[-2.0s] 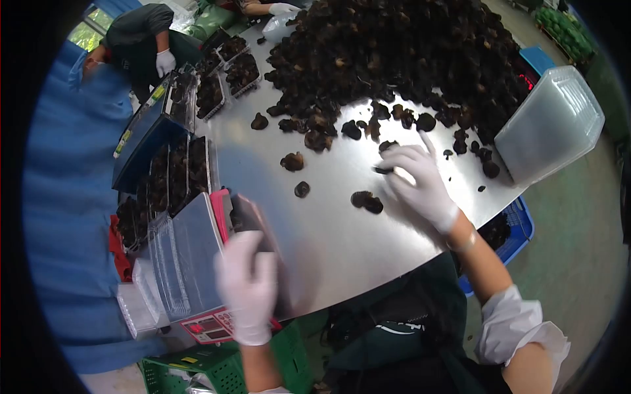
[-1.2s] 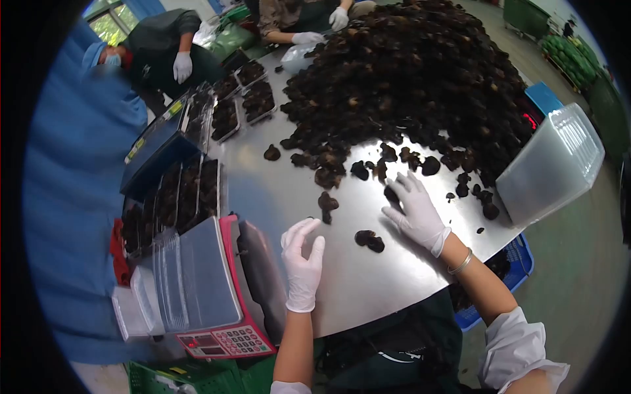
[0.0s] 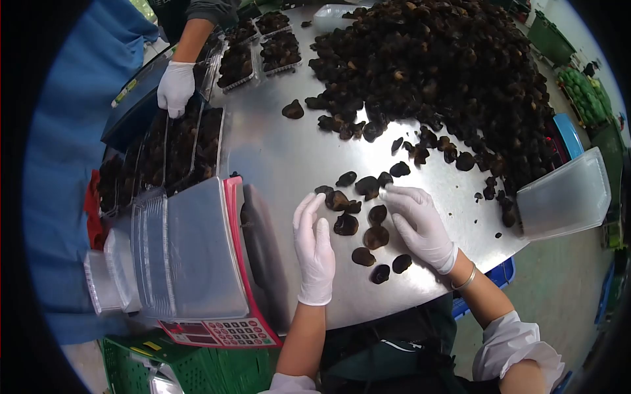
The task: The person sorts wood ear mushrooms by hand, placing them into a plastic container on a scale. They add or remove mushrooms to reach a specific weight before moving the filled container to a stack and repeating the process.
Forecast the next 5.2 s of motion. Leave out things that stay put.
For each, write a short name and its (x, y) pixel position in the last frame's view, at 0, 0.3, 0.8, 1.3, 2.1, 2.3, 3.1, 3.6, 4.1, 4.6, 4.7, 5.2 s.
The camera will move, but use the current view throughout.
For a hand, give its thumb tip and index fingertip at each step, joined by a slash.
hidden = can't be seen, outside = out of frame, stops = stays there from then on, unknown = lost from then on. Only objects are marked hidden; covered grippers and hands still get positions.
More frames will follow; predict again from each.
handful of wood ear mushrooms: (365, 225) (365, 225) (365, 225) (365, 225) (380, 231) (370, 240) (385, 241) stops
brown wood ear mushroom: (337, 201) (336, 202) (377, 212) (479, 230) hidden hidden hidden hidden hidden hidden hidden hidden
left hand: (322, 219)/(321, 197) (322, 219)/(321, 196) (329, 218)/(329, 197) (328, 219)/(329, 197) (339, 216)/(328, 191) (339, 216)/(322, 189) (348, 218)/(331, 193) (347, 219)/(336, 193) (345, 222)/(334, 195) unknown
right hand: (394, 221)/(383, 206) (354, 210)/(341, 191) (383, 207)/(368, 193) (485, 234)/(467, 215) (375, 208)/(383, 173) (351, 235)/(349, 202) (502, 226)/(506, 227) (496, 248)/(500, 242) (456, 163)/(459, 160) (523, 271)/(526, 267) (521, 272)/(523, 265) (484, 126)/(497, 127)

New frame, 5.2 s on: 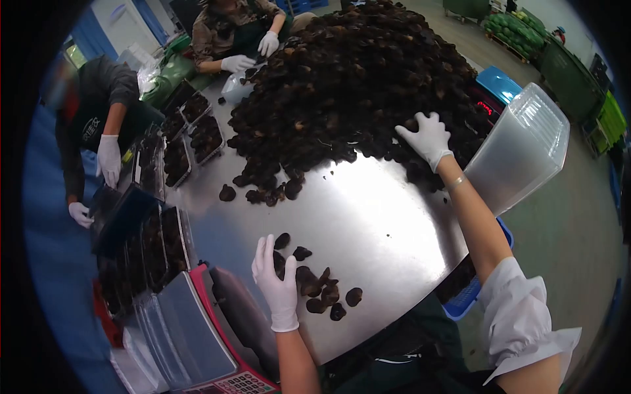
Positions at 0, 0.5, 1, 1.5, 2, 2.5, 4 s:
small tan wood ear mushroom: hidden (316, 236) (316, 236) (316, 236) (359, 232) hidden (427, 322)
left hand: (293, 259)/(270, 238) (313, 261)/(305, 249) (301, 259)/(297, 248) (300, 258)/(295, 247) (293, 255)/(286, 243) (294, 254)/(289, 243) (289, 253)/(287, 241)
right hand: (397, 132)/(415, 124) (368, 230)/(370, 192) (418, 268)/(413, 251) (369, 281)/(354, 273) (364, 231)/(349, 224) (410, 315)/(411, 300) (434, 318)/(430, 313)

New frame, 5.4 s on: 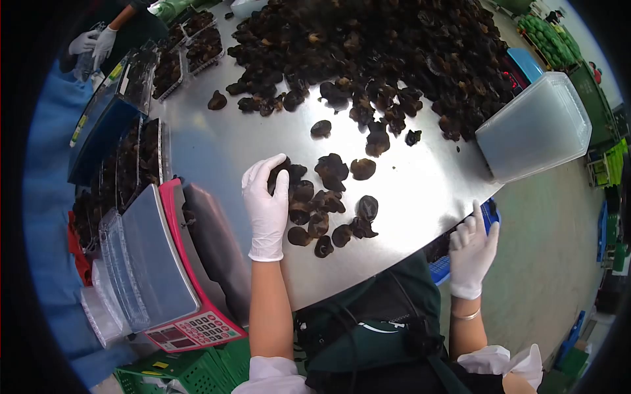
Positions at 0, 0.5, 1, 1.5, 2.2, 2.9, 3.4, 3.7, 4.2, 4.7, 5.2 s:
handful of wood ear mushrooms: (321, 207) (286, 205) (296, 219) stops
round brown wood ear mushroom: (363, 168) (363, 168) (379, 179) hidden hidden hidden hidden hidden hidden hidden hidden
dark wood ear mushroom clump: hidden hidden hidden hidden hidden (372, 113) (361, 109) (388, 111) (444, 162) hidden hidden
left hand: (284, 173)/(282, 159) (257, 170)/(259, 163) (242, 171)/(244, 162) (223, 179)/(229, 167) (232, 175)/(238, 164) (260, 173)/(258, 162) (258, 178)/(256, 167) stops
right hand: (495, 219)/(474, 202) (279, 226)/(281, 180) (381, 183)/(377, 179) (381, 168)/(391, 130) (327, 148)/(303, 133) (389, 177)/(405, 144) (375, 118)/(372, 97) (397, 128)/(388, 102) (463, 172)/(439, 150) (460, 166)/(467, 147) (391, 116)/(398, 94)

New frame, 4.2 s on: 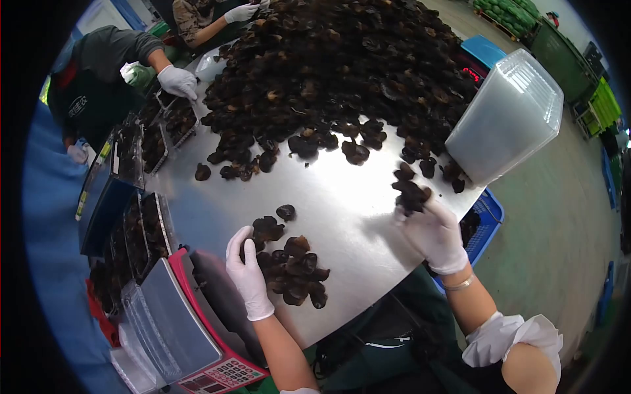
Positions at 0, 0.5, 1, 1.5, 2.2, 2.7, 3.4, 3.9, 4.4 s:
large wood ear mushroom with tan edge: (355, 152) (355, 152) (355, 152) (352, 155) (354, 196) (417, 172) hidden hidden hidden
right hand: (428, 197)/(401, 182) (431, 187)/(433, 167) (355, 156)/(357, 133) (360, 158)/(350, 141) (359, 200)/(326, 180) (425, 154)/(410, 148) (370, 160)/(367, 153) (367, 165)/(369, 161) (364, 155)/(366, 155)

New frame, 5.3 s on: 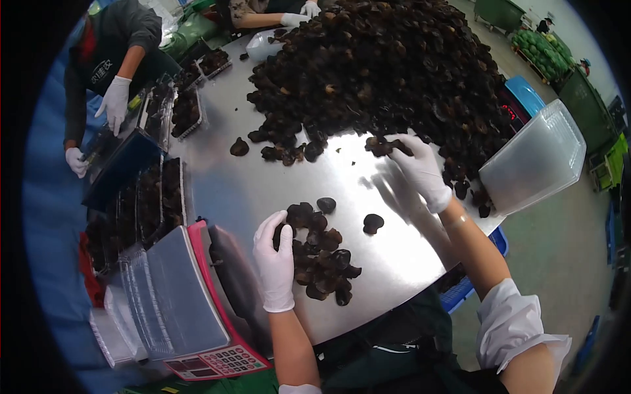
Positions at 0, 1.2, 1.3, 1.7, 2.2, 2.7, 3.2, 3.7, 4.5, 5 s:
right hand: (388, 148)/(383, 148) (333, 183)/(343, 149) (350, 191)/(361, 158) (366, 194)/(364, 165) (415, 166)/(406, 147) (375, 201)/(370, 182) (392, 213)/(395, 182) (414, 172)/(412, 166) (382, 150)/(385, 143) (478, 227)/(482, 222)

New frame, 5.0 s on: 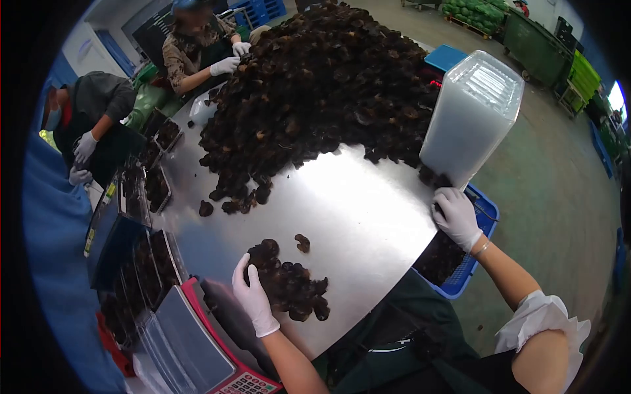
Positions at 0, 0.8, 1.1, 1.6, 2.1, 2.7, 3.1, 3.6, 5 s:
clear plastic tray: (164, 355) (164, 355) (164, 355) (180, 337) (195, 338) stops
handful of wood ear mushrooms: (290, 284) (285, 281) (283, 288) (287, 289) (291, 294) (271, 277) (171, 336) (180, 349) (180, 349)
left hand: (252, 266)/(247, 256) (254, 282)/(235, 266) (252, 331)/(220, 311) (221, 360)/(193, 351) (316, 318)/(243, 292) (281, 284)/(249, 269) (180, 339)/(151, 322) (189, 388)/(162, 368) (185, 367)/(151, 356)
right hand: (433, 209)/(436, 203) (270, 252)/(263, 226) (256, 267)/(248, 265) (247, 268)/(237, 249) (330, 309)/(269, 284) (285, 286)/(251, 271) (183, 342)/(154, 328) (169, 300)/(151, 290) (170, 367)/(163, 366)

